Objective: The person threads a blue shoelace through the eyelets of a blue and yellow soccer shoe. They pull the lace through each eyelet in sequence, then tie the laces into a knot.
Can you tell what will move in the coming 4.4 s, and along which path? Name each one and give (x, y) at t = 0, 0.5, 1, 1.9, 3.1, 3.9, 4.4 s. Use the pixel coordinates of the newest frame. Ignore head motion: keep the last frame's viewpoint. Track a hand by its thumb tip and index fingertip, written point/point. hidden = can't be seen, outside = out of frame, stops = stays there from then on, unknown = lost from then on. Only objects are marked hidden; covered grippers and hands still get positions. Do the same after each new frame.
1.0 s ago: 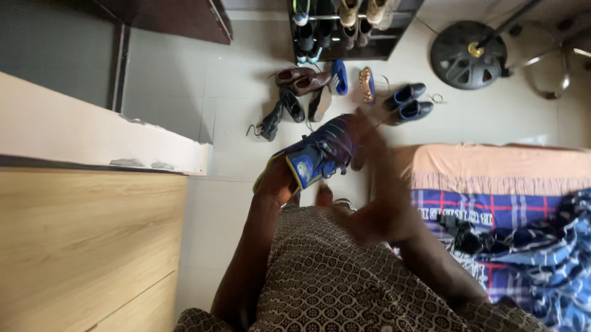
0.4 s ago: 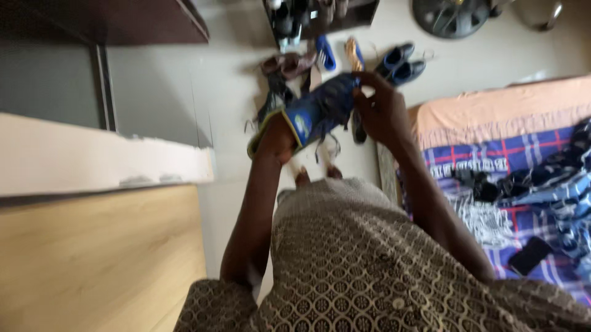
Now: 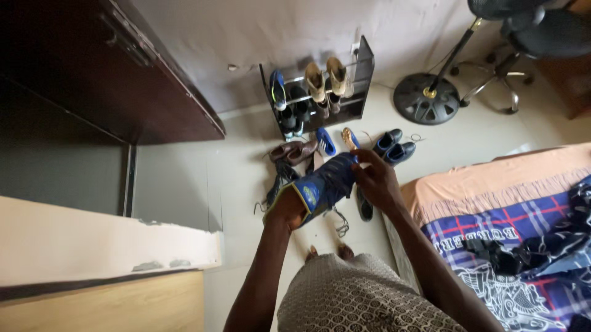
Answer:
left hand: (305, 184)/(315, 181) (314, 179)/(326, 178) (317, 178)/(329, 177) (315, 187)/(325, 184) (314, 194)/(322, 189) (316, 188)/(323, 184) (309, 182)/(317, 179)
right hand: (353, 166)/(352, 153) (358, 168)/(357, 155) (361, 166)/(360, 153) (356, 168)/(354, 155) (358, 170)/(355, 158) (353, 164)/(351, 152) (343, 157)/(339, 162)

